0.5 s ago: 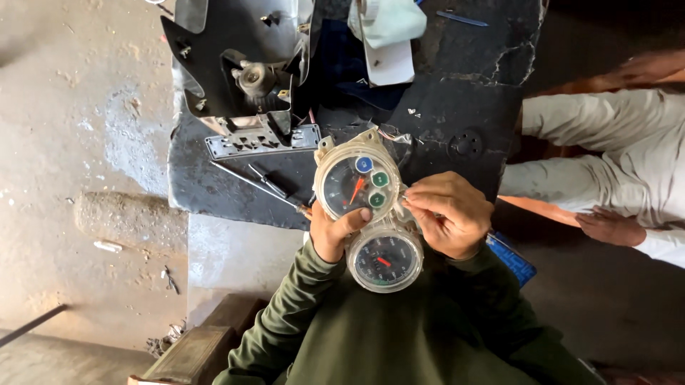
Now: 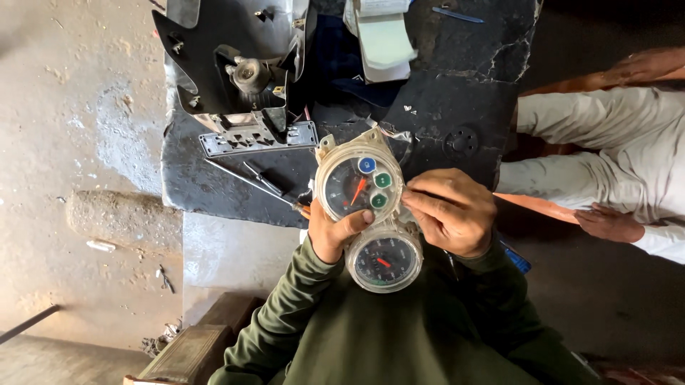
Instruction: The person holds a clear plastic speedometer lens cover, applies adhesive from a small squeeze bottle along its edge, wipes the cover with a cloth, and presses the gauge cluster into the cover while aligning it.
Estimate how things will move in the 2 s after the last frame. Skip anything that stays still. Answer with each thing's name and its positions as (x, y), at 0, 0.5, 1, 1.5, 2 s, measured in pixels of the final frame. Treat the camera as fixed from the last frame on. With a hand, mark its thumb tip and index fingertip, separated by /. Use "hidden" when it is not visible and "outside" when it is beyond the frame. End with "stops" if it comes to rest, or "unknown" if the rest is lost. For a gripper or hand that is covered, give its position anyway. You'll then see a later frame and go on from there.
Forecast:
twin-dial gauge cluster with clear cover: (371, 217) (368, 209) (295, 207) (338, 205) (371, 182)
small silver screw: (416, 138) (416, 138) (416, 138) (413, 152) hidden
left hand: (367, 218)/(365, 177) (358, 207)/(363, 185) (277, 202)/(291, 173) (309, 194)/(329, 174) (363, 186)/(350, 158)
right hand: (403, 195)/(406, 191) (414, 188)/(414, 181) (432, 140)/(434, 136) (421, 138)/(424, 138) (419, 237)/(423, 240)

